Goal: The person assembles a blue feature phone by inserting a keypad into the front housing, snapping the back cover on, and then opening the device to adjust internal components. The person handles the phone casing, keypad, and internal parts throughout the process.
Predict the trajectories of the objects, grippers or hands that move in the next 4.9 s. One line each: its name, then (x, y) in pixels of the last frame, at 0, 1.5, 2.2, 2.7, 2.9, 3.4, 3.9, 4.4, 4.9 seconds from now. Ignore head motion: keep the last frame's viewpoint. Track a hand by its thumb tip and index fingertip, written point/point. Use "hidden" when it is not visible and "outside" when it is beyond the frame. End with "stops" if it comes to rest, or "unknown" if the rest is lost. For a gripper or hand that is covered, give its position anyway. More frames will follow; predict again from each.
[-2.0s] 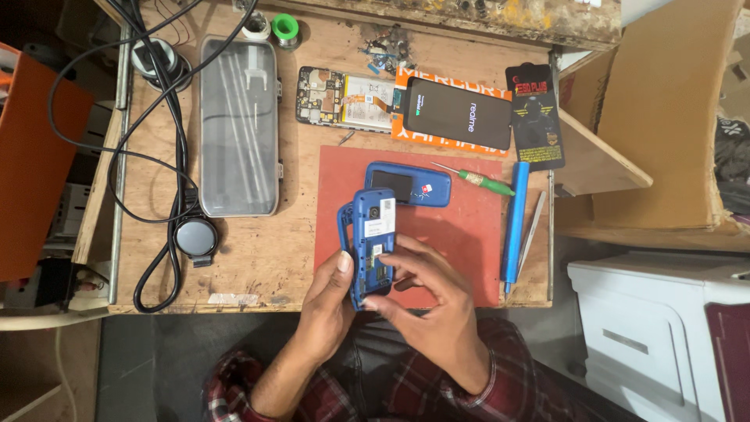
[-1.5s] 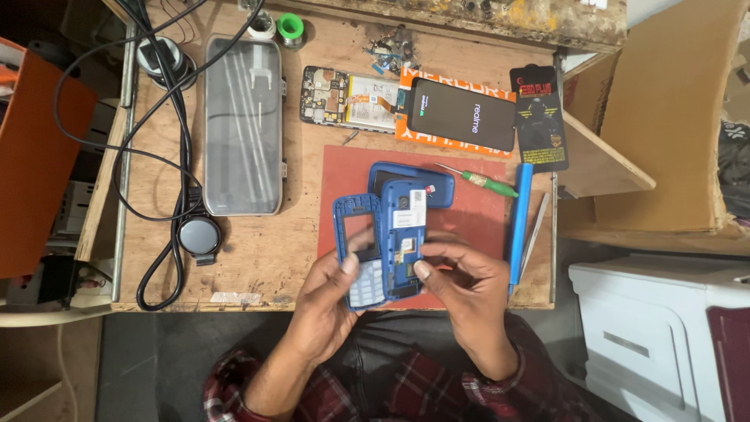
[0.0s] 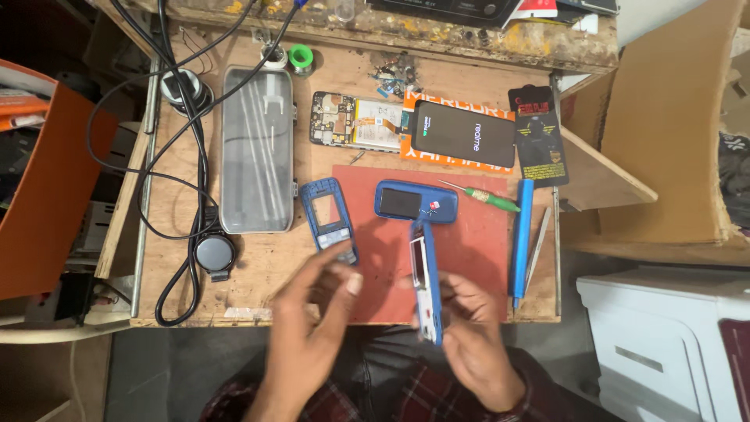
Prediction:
blue feature phone body with exposed screen: (425, 284) (392, 292) (393, 292) (395, 298) (395, 304) (401, 314) (390, 312) (391, 298) (395, 297)
left hand: (357, 281)/(348, 246) (391, 309)/(395, 288) (393, 311)/(395, 287) (380, 316)/(414, 282) (362, 319)/(421, 298) (362, 333)/(417, 315) (355, 338)/(413, 312) (375, 326)/(414, 300) (384, 332)/(414, 304)
right hand: (441, 311)/(425, 277) (414, 345)/(394, 317) (402, 348)/(391, 320) (413, 367)/(387, 336) (410, 386)/(383, 354) (411, 398)/(388, 359) (411, 388)/(404, 349) (402, 360)/(401, 345) (398, 356)/(399, 343)

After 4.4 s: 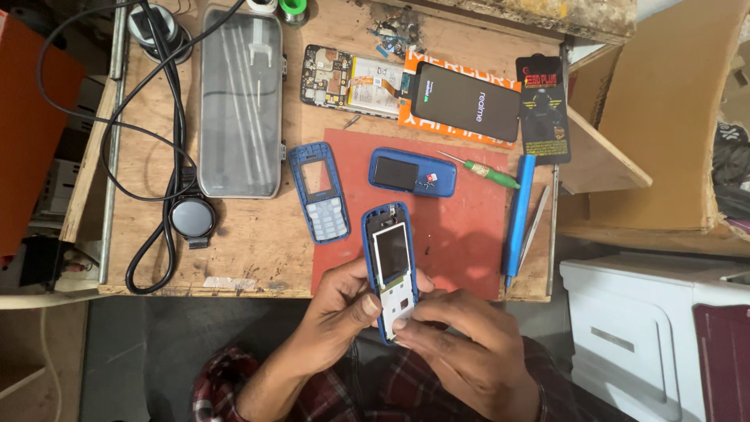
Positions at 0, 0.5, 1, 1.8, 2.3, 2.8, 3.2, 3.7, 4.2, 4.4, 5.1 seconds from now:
blue feature phone body with exposed screen: (390, 273) (394, 273) (396, 275) (393, 273) (394, 272) (393, 271) (376, 271) (374, 287) (387, 315) (386, 301) (404, 306)
left hand: (373, 302)/(413, 277) (382, 308)/(413, 280) (389, 302)/(414, 280) (388, 300)/(412, 277) (385, 296)/(412, 277) (386, 297)/(413, 278) (375, 300)/(397, 234) (389, 321)/(390, 254) (390, 289)/(424, 302) (367, 267)/(415, 283) (382, 284)/(421, 285)
right hand: (398, 337)/(398, 322) (394, 333)/(397, 320) (401, 338)/(400, 315) (399, 333)/(398, 316) (402, 335)/(397, 315) (406, 334)/(400, 315) (456, 301)/(461, 286) (427, 318)/(442, 271) (421, 292)/(428, 276) (434, 273)/(441, 261) (432, 282)/(428, 266)

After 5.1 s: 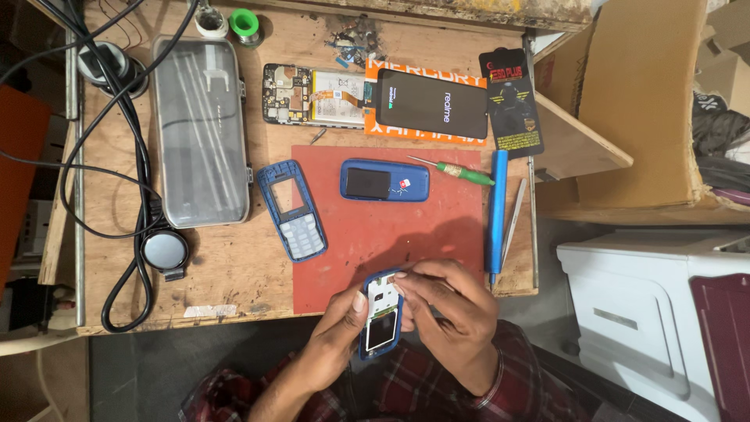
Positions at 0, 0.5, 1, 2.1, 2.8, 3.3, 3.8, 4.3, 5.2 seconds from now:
blue feature phone body with exposed screen: (382, 314) (384, 316) (384, 316) (382, 316) (386, 321) (385, 325) (385, 321) (388, 324) (381, 338)
left hand: (358, 294)/(402, 289) (369, 300)/(404, 298) (364, 295)/(402, 304) (365, 296)/(405, 306) (358, 308)/(389, 294) (354, 313)/(387, 298) (358, 315)/(385, 297) (363, 317)/(389, 300) (389, 326)/(407, 335)
right hand: (408, 288)/(401, 273) (422, 284)/(406, 275) (416, 283)/(409, 278) (412, 278)/(407, 275) (416, 294)/(412, 289) (405, 301)/(409, 286) (412, 299)/(405, 288) (412, 298)/(412, 297) (402, 328)/(402, 327)

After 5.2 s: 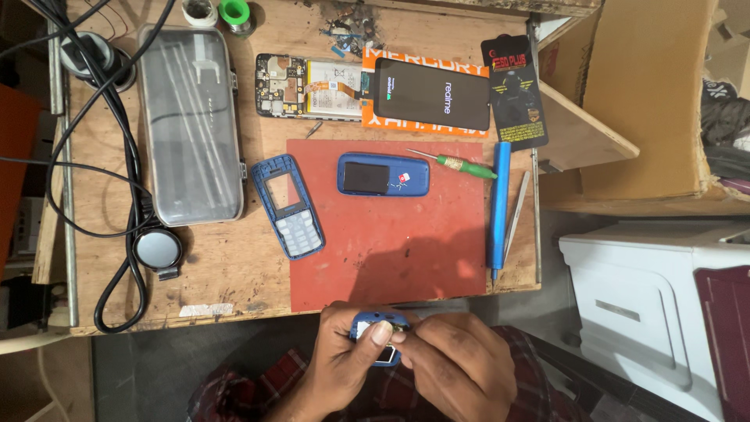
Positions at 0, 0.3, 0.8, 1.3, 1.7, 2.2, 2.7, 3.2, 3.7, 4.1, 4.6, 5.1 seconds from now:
blue feature phone body with exposed screen: (380, 339) (381, 343) (380, 348) (379, 338) (383, 332) (388, 333) (394, 333) (391, 336) (386, 340) (385, 340) (386, 346) (389, 352)
left hand: (388, 326)/(406, 334) (377, 337)/(410, 337) (389, 350)/(419, 341) (368, 335)/(410, 320) (369, 328)/(407, 313) (373, 326)/(414, 317) (376, 325)/(402, 304) (369, 316)/(405, 308) (381, 318)/(408, 317) (379, 320)/(412, 324) (382, 333)/(421, 332) (392, 356)/(417, 330)
right hand: (401, 328)/(401, 329) (407, 338)/(402, 340) (399, 357)/(399, 359) (397, 320)/(415, 318) (405, 315)/(403, 305) (406, 306)/(412, 300) (422, 300)/(422, 300) (415, 311)/(414, 308) (411, 325)/(408, 317) (401, 330)/(413, 325) (433, 326)/(448, 309) (405, 363)/(413, 321)

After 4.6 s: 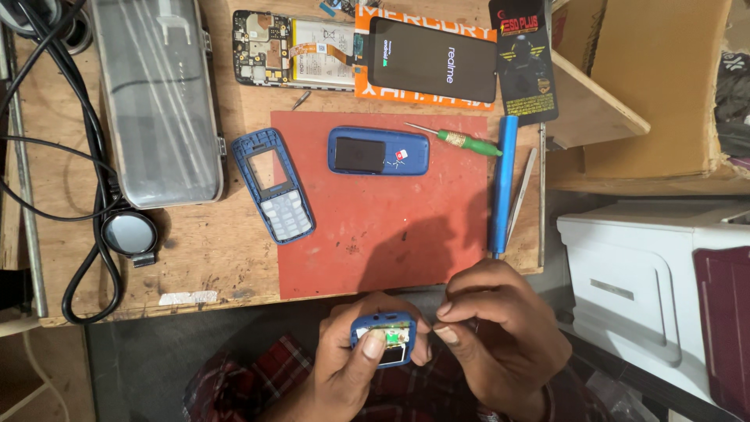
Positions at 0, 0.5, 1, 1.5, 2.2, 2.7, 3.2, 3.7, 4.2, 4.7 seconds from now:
blue feature phone body with exposed screen: (383, 340) (387, 347) (381, 339) (374, 331) (375, 330) (381, 326) (383, 401) (386, 421) outside (370, 393)
left hand: (380, 328)/(420, 325) (390, 352)/(416, 322) (379, 331)/(412, 316) (359, 296)/(410, 311) (360, 294)/(411, 310) (382, 320)/(406, 305) (410, 395)/(408, 361) (419, 408)/(414, 383) (413, 398)/(413, 381) (411, 414)/(417, 398)
right hand: (435, 321)/(451, 303) (404, 359)/(413, 315) (413, 346)/(412, 311) (439, 296)/(442, 286) (445, 290)/(439, 292) (405, 335)/(404, 288) (393, 398)/(408, 381) outside/(416, 411) outside outside

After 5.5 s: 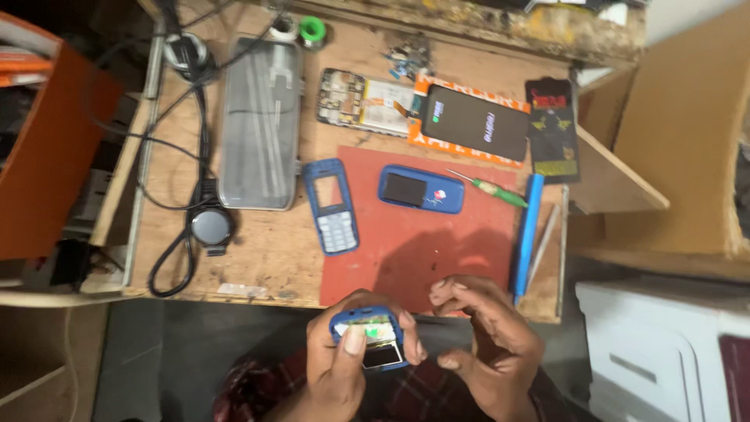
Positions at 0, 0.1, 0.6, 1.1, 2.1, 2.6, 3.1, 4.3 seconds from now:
blue feature phone body with exposed screen: (369, 339) (361, 336) (316, 346) (225, 371) (301, 388) (309, 397) (311, 403) (321, 377)
left hand: (361, 323)/(404, 319) (343, 321)/(389, 315) (276, 310)/(337, 297) (180, 347)/(244, 315) (306, 397)/(331, 349) (312, 408)/(340, 356) (313, 416)/(345, 363) (291, 346)/(346, 331)
right hand: (440, 356)/(453, 289) (431, 344)/(443, 285) (406, 290)/(401, 265) (399, 288)/(394, 278) (405, 304)/(409, 297) (401, 307)/(422, 318) (402, 307)/(403, 300) (401, 312)/(395, 298)

